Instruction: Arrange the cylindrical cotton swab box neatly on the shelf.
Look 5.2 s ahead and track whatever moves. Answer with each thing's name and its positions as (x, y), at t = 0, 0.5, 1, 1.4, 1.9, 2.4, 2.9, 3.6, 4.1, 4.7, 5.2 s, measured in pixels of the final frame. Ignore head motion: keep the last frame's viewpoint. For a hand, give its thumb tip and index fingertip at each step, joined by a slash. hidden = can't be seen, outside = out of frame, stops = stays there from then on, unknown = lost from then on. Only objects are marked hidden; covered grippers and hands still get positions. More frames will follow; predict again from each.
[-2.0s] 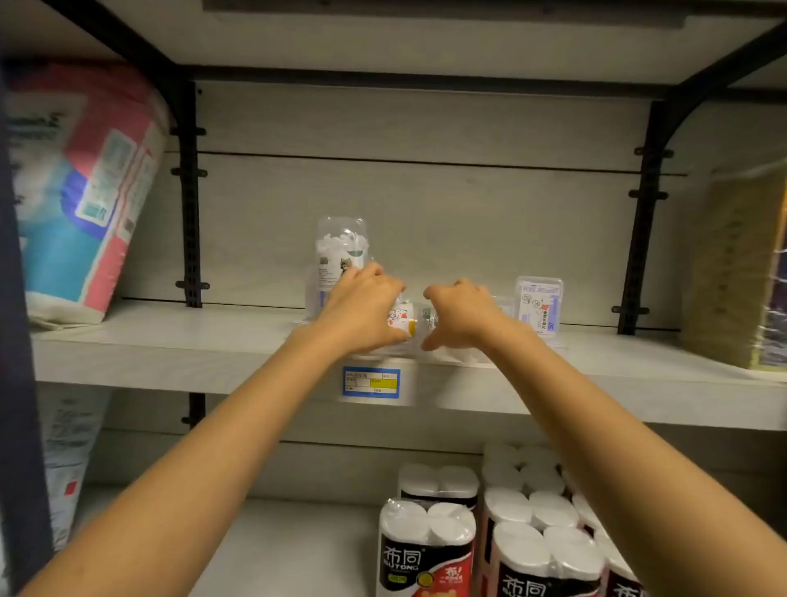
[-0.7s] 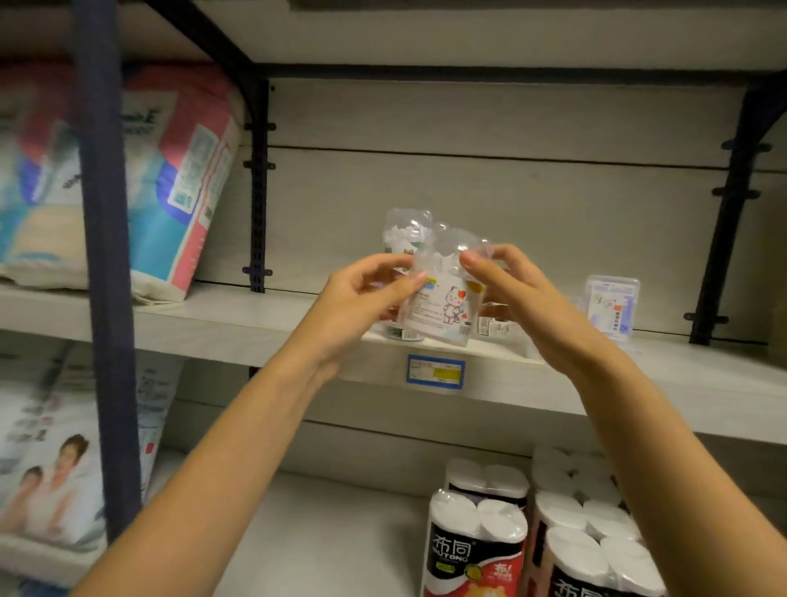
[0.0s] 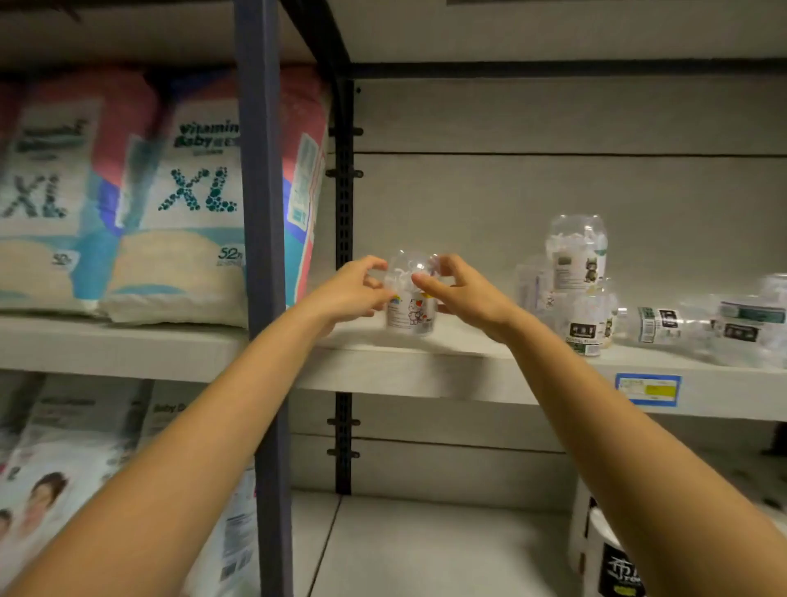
domed clear tub with white cat and yellow label: (412, 295) (403, 312) (377, 302) (379, 295) (379, 295) (379, 295) (379, 295) (376, 299) stops
domed clear tub with green cartoon figure: (575, 254) (575, 254) (575, 254) (575, 254) (575, 254) (603, 228) (607, 264) (431, 314) (427, 306) (418, 300) (418, 300)
left hand: (398, 293)/(392, 266) (397, 303)/(410, 262) (368, 292)/(375, 267) (460, 286)/(460, 286) (566, 247)/(540, 231) (595, 230)/(570, 224) (607, 265)/(575, 246) (420, 309)/(417, 281) (385, 275)/(384, 263) (385, 259)/(381, 240) (537, 292)/(546, 291)
right hand: (413, 274)/(423, 268) (414, 304)/(424, 274) (384, 295)/(397, 270) (509, 325)/(501, 325) (636, 248)/(615, 230) (654, 237)/(631, 207) (661, 261)/(635, 230) (434, 312)/(454, 286) (422, 299)/(425, 268) (429, 279)/(443, 248) (622, 323)/(610, 324)

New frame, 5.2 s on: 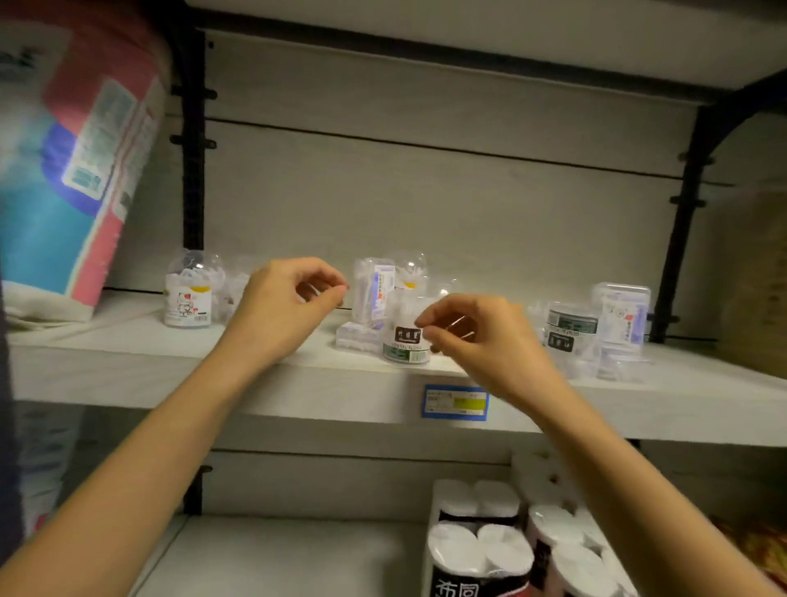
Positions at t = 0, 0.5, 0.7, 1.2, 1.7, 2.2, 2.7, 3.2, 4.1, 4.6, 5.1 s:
domed clear tub with green cartoon figure: (444, 317) (444, 317) (443, 319) (457, 254) (515, 295) (346, 289) (203, 287) (216, 307) (218, 296) stops
left hand: (343, 289)/(351, 288) (446, 271)/(433, 271) (446, 286)/(424, 283) (472, 225)/(449, 210) (515, 245)/(490, 249) (341, 235)/(331, 234) (196, 247)/(202, 231) (208, 286)/(222, 248) (315, 317)/(318, 322) (374, 202)/(374, 241) (377, 208)/(379, 257)
right hand: (423, 328)/(412, 328) (449, 299)/(447, 266) (441, 304)/(441, 272) (464, 241)/(467, 208) (535, 260)/(509, 236) (349, 255)/(347, 222) (190, 263)/(222, 229) (211, 285)/(230, 249) (354, 333)/(345, 335) (448, 249)/(438, 258) (433, 276)/(421, 277)

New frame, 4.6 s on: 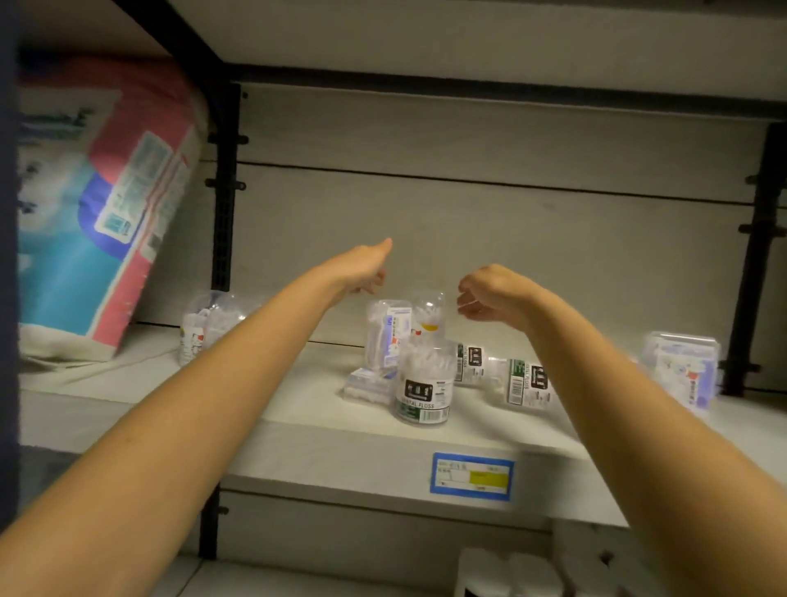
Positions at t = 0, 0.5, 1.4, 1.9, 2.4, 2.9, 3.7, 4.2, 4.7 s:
domed clear tub with white cat and yellow label: (425, 319) (425, 316) (435, 298) (232, 278) (87, 324) (135, 343) (164, 340) stops
left hand: (390, 240)/(392, 280) (395, 246)/(399, 296) (424, 270)/(407, 257) (215, 242)/(219, 235) (73, 297)/(102, 256) (103, 328)/(123, 305) (131, 311)/(137, 277) (374, 366)/(377, 330) (445, 358)/(419, 325)
right hand: (470, 289)/(460, 298) (454, 318)/(441, 318) (447, 280)/(460, 276) (233, 255)/(282, 236) (87, 317)/(141, 266) (132, 324)/(171, 284) (184, 302)/(188, 274) (449, 349)/(449, 318) (600, 388)/(622, 352)

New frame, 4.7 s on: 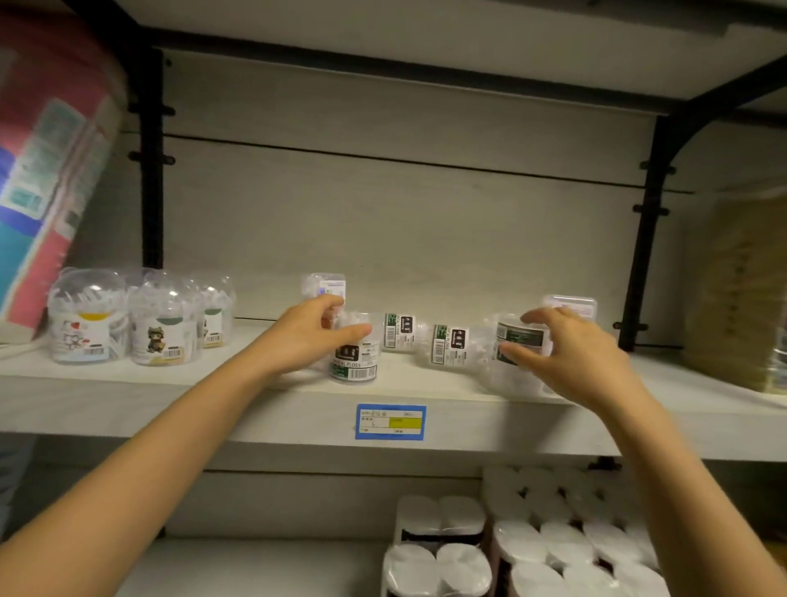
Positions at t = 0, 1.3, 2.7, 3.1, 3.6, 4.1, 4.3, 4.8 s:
clear cylindrical tub with black and green label: (355, 348) (355, 318) (666, 370) (680, 369) (632, 352) (625, 345) stops
clear cylindrical tub with black and green label: (520, 354) (429, 322) (729, 373) (717, 370) (665, 353) stops
left hand: (370, 323)/(349, 296) (368, 294)/(357, 279) (697, 351)/(636, 323) (694, 342)/(668, 329) (642, 331)/(620, 316) (539, 364)/(569, 368) (451, 367)/(463, 367) (376, 350)/(383, 349)
right hand: (499, 342)/(521, 313) (446, 332)/(415, 323) (725, 382)/(717, 324) (709, 345)/(696, 325) (663, 332)/(653, 317) (688, 380)/(701, 377) (596, 393)/(600, 390) (462, 352)/(465, 312)

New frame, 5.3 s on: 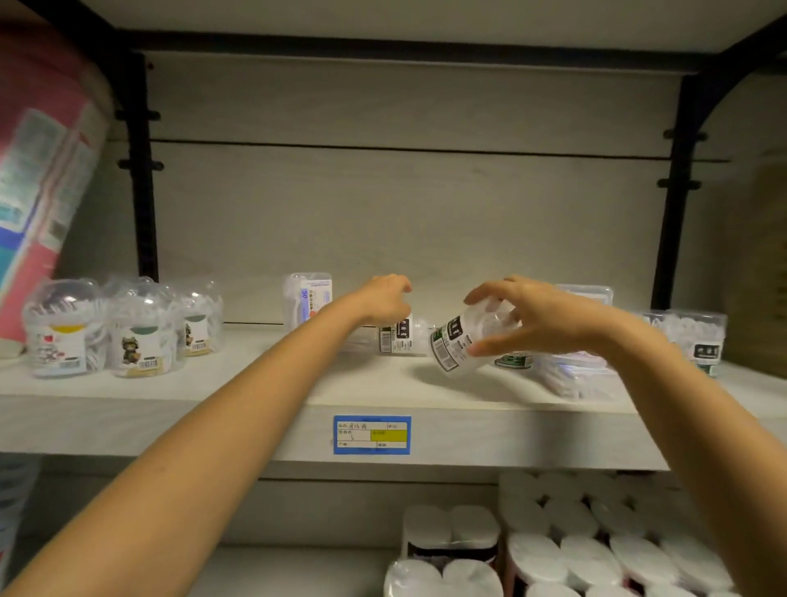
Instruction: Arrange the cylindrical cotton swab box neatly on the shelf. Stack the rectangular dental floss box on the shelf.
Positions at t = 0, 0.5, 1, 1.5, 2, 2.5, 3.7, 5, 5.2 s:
clear cylindrical tub with black and green label: (469, 337) (489, 349) (466, 332) (473, 345) (633, 348) outside outside (772, 394) (772, 394)
clear cylindrical tub with black and green label: (402, 336) (409, 319) (393, 319) (395, 342) (525, 343) (731, 340) (715, 362) hidden hidden
rectangular floss box with lavender label: (585, 303) (585, 303) (585, 303) (585, 303) (585, 303) (585, 303) (585, 303) (584, 329) (569, 358)
left hand: (403, 306)/(408, 287) (418, 325)/(411, 291) (400, 331)/(396, 276) (401, 342)/(393, 289) (546, 356)/(510, 287) (779, 342)/(692, 293) (735, 346)/(698, 298) (516, 331)/(498, 306) (537, 353)/(533, 339)
right hand: (466, 349)/(459, 298) (493, 360)/(466, 296) (471, 317)/(448, 286) (475, 322)/(430, 297) (636, 324)/(576, 292) outside/(776, 276) (762, 337)/(740, 306) (611, 314)/(571, 296) (619, 342)/(565, 322)

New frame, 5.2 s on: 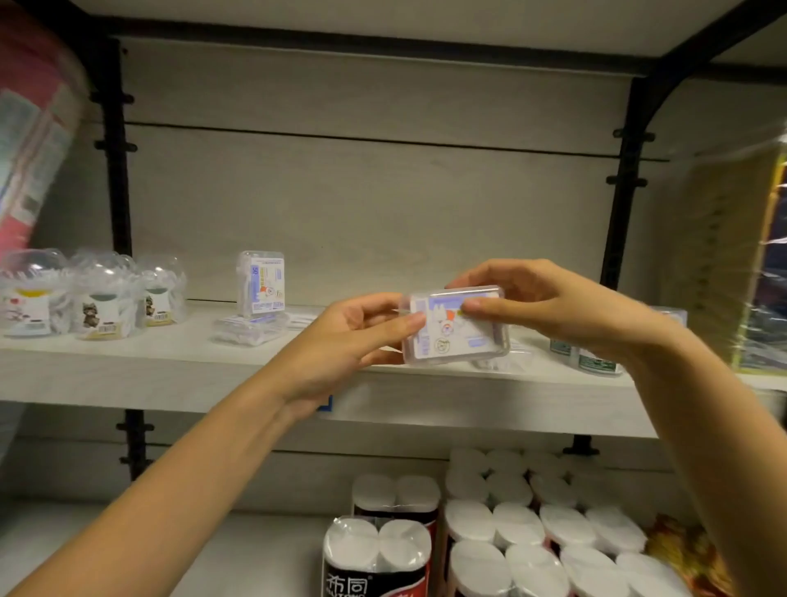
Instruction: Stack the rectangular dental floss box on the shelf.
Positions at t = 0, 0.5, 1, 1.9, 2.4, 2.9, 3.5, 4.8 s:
rectangular floss box with lavender label: (455, 325) (389, 322) (385, 321) (209, 315) (213, 336) (214, 342) stops
rectangular floss box with lavender label: (502, 361) (500, 352) (497, 320) (303, 305) (254, 299) (207, 315) (237, 320) (237, 320)
rectangular floss box with lavender label: (262, 284) (262, 284) (262, 284) (262, 284) (262, 284) (262, 284) (261, 276) (240, 293)
left hand: (421, 318)/(435, 310) (361, 314)/(375, 310) (358, 315)/(370, 309) (188, 296)/(192, 300) (194, 309)/(196, 340) (170, 296)/(202, 302) (183, 267)/(200, 271) (185, 356)/(220, 294)
right hand: (477, 307)/(448, 293) (480, 322)/(537, 355) (505, 354)/(503, 288) (289, 345)/(310, 267) (233, 317)/(266, 264) (199, 320)/(236, 295) (235, 301)/(256, 300) (286, 320)/(266, 304)

